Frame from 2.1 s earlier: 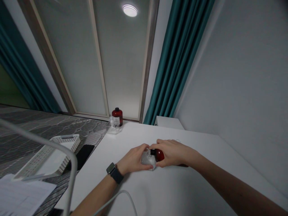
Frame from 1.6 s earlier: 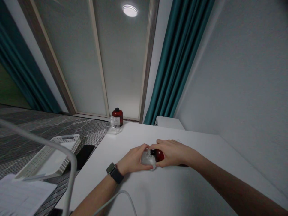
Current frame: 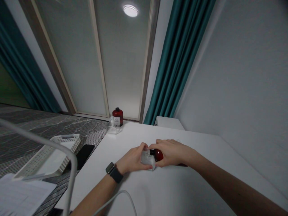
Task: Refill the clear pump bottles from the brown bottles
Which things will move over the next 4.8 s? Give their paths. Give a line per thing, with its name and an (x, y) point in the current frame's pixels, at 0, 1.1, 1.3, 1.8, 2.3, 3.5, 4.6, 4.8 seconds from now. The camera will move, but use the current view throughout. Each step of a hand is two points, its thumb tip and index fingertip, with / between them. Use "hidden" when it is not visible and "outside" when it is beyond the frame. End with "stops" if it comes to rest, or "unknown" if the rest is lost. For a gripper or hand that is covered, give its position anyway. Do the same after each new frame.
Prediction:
left hand: (151, 169)/(148, 151) (151, 169)/(148, 151) (151, 168)/(148, 152) (149, 165)/(148, 151) (148, 166)/(145, 151) (148, 166)/(146, 152) (148, 154)/(146, 152) (147, 154)/(146, 152)

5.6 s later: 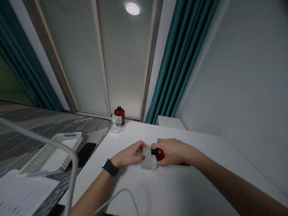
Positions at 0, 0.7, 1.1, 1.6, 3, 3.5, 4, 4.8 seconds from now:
left hand: (145, 158)/(146, 151) (144, 166)/(147, 151) (144, 166)/(146, 151) stops

